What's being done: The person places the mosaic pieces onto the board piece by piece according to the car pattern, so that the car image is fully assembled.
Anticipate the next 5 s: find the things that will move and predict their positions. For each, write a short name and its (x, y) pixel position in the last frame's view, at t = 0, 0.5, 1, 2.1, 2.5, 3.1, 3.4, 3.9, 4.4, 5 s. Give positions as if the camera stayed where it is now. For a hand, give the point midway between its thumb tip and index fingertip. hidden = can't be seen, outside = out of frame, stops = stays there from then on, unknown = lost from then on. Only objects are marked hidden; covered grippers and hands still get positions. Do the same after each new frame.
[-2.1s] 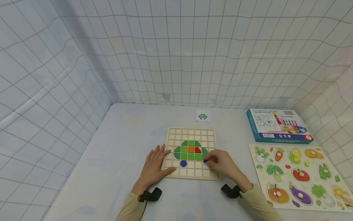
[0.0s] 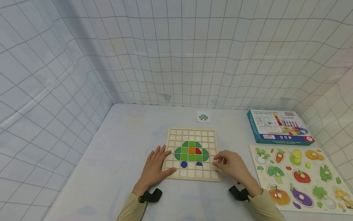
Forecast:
blue semicircle mosaic piece: (241, 181) (241, 181) (241, 182) (237, 182) (231, 174) (211, 166) (203, 166) (199, 166) (198, 166) hidden
right hand: (208, 162) (237, 173) (235, 182) (230, 183) (222, 175) (203, 168) (198, 168) (194, 167) (194, 167) unknown

